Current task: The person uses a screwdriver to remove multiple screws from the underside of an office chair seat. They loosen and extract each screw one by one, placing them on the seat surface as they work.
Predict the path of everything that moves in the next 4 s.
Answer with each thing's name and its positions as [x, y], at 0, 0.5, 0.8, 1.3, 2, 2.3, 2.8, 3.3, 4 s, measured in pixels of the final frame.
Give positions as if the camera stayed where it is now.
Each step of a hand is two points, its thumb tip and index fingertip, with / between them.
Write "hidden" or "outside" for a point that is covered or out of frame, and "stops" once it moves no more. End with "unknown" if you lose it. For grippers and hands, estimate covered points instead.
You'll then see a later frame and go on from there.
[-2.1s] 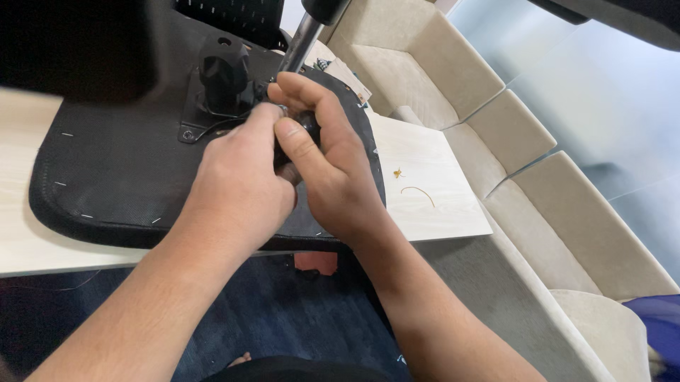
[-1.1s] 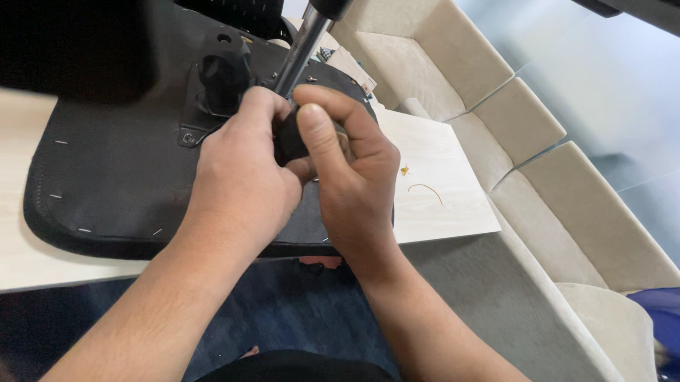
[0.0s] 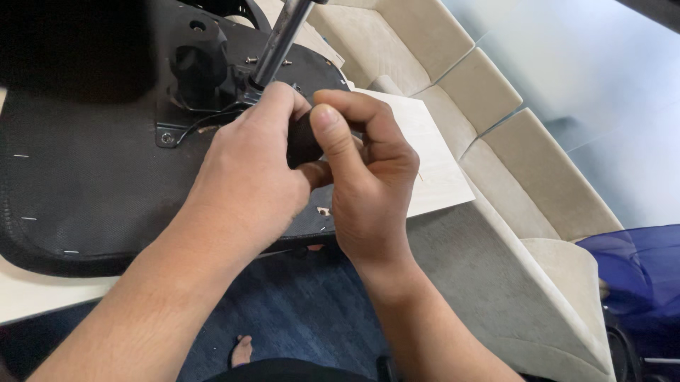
black-handled screwdriver: [301, 141] [303, 146] [308, 147] [309, 150] [343, 157] [319, 136] [303, 133] [304, 127] [303, 134]
left hand: [326, 163]/[304, 119] [321, 171]/[311, 119] [322, 179]/[299, 133] [327, 177]/[305, 137] [348, 176]/[339, 142] [342, 157]/[312, 115] [336, 150]/[303, 99] [332, 143]/[310, 97] [316, 162]/[300, 130]
right hand: [325, 115]/[316, 101] [330, 122]/[318, 108] [342, 125]/[331, 110] [330, 131]/[334, 110] [381, 119]/[365, 109] [347, 113]/[337, 99] [328, 98]/[315, 83] [336, 91]/[314, 78] [336, 114]/[323, 99]

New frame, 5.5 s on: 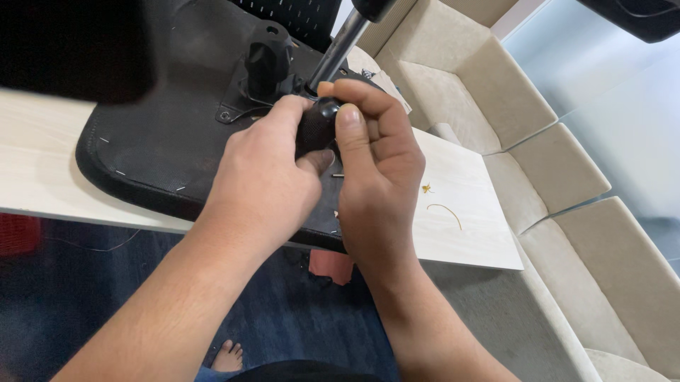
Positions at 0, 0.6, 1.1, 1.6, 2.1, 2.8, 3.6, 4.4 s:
black-handled screwdriver: [313, 131] [307, 136] [313, 126] [328, 120] [323, 125] [328, 131] [330, 131] [316, 124]
left hand: [333, 147]/[315, 102] [332, 158]/[298, 135] [341, 141]/[301, 113] [348, 137]/[326, 97] [341, 147]/[318, 113] [340, 150]/[316, 120] [339, 161]/[324, 117] [319, 157]/[298, 128]
right hand: [345, 110]/[333, 93] [333, 125]/[334, 97] [339, 107]/[336, 91] [366, 98]/[355, 77] [362, 106]/[351, 83] [368, 118]/[353, 98] [362, 114]/[351, 97] [344, 114]/[343, 80]

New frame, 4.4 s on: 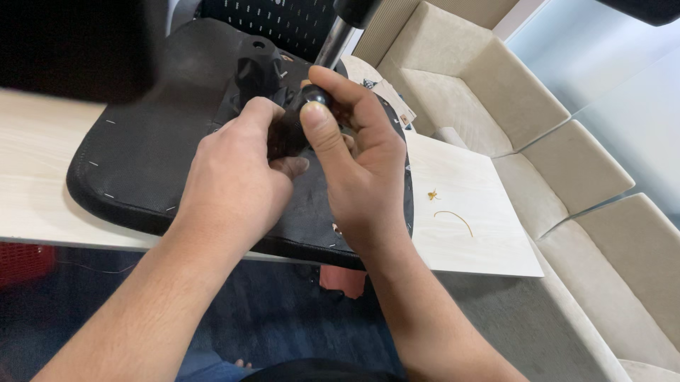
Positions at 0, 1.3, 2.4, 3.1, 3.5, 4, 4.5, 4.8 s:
black-handled screwdriver: [292, 128] [300, 132] [285, 137] [297, 135] [301, 138] [299, 136] [292, 145] [293, 137]
left hand: [300, 162]/[279, 134] [302, 167]/[289, 146] [299, 161]/[286, 146] [299, 169]/[287, 145] [314, 177]/[283, 158] [306, 178]/[289, 153] [297, 181]/[279, 153] [305, 175]/[285, 152]
right hand: [313, 115]/[313, 82] [326, 114]/[320, 93] [310, 116]/[304, 90] [332, 121]/[319, 97] [338, 115]/[325, 95] [332, 116]/[314, 101] [307, 119]/[307, 98] [319, 122]/[311, 90]

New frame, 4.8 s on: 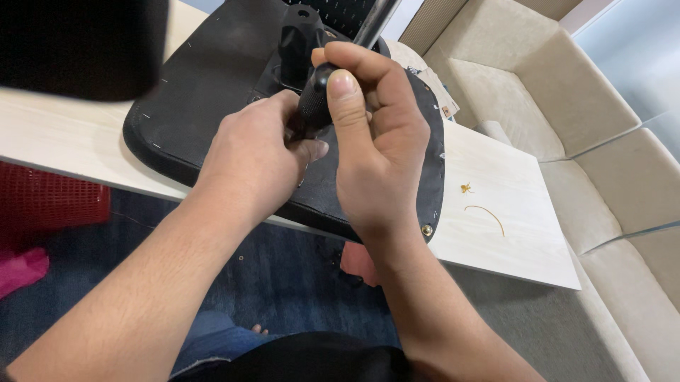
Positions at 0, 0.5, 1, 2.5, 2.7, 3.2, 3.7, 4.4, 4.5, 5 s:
left hand: [324, 147]/[307, 124] [317, 145]/[305, 122] [320, 136]/[306, 110] [324, 130]/[307, 101] [329, 134]/[303, 108] [332, 131]/[306, 107] [331, 132]/[312, 103] [328, 128]/[315, 92] [329, 128]/[309, 96] [331, 127]/[309, 101]
right hand: [336, 86]/[332, 55] [327, 83]/[328, 60] [335, 78]/[334, 55] [348, 72]/[337, 51] [329, 70]/[330, 43] [325, 70]/[322, 52] [325, 70]/[331, 54] [335, 68]/[339, 35] [332, 71]/[337, 34] [339, 68]/[338, 43]

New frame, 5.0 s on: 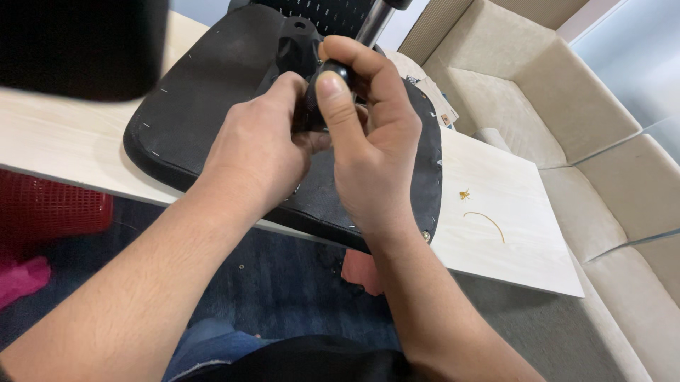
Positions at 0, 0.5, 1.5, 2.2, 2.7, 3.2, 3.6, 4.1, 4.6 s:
black-handled screwdriver: [311, 106] [302, 106] [291, 115] [303, 111] [310, 102] [305, 103] [299, 107] stops
left hand: [325, 135]/[303, 110] [319, 134]/[296, 115] [312, 135]/[286, 113] [304, 135]/[296, 111] [312, 131]/[302, 107] [308, 136]/[300, 127] [309, 134]/[298, 121] [308, 133]/[300, 126] [306, 135]/[298, 129]
right hand: [328, 78]/[327, 54] [318, 85]/[321, 53] [303, 93]/[310, 63] [320, 91]/[329, 55] [330, 81]/[333, 47] [325, 84]/[330, 44] [308, 82]/[320, 52] [300, 84]/[313, 50] [302, 81]/[317, 46]

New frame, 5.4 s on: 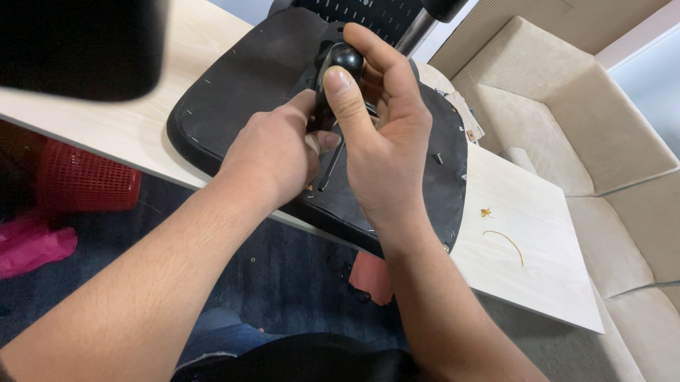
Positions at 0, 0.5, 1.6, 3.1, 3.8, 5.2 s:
black-handled screwdriver: [324, 101] [320, 103] [326, 101] [342, 110] [345, 101] [335, 106]
left hand: [332, 133]/[321, 126] [329, 134]/[317, 114] [335, 134]/[319, 119] [336, 138]/[337, 111] [340, 136]/[337, 106] [342, 140]/[330, 105]
right hand: [334, 80]/[349, 45] [329, 80]/[341, 44] [325, 80]/[348, 37] [358, 81]/[370, 59] [373, 83]/[369, 57] [350, 77]/[352, 59]

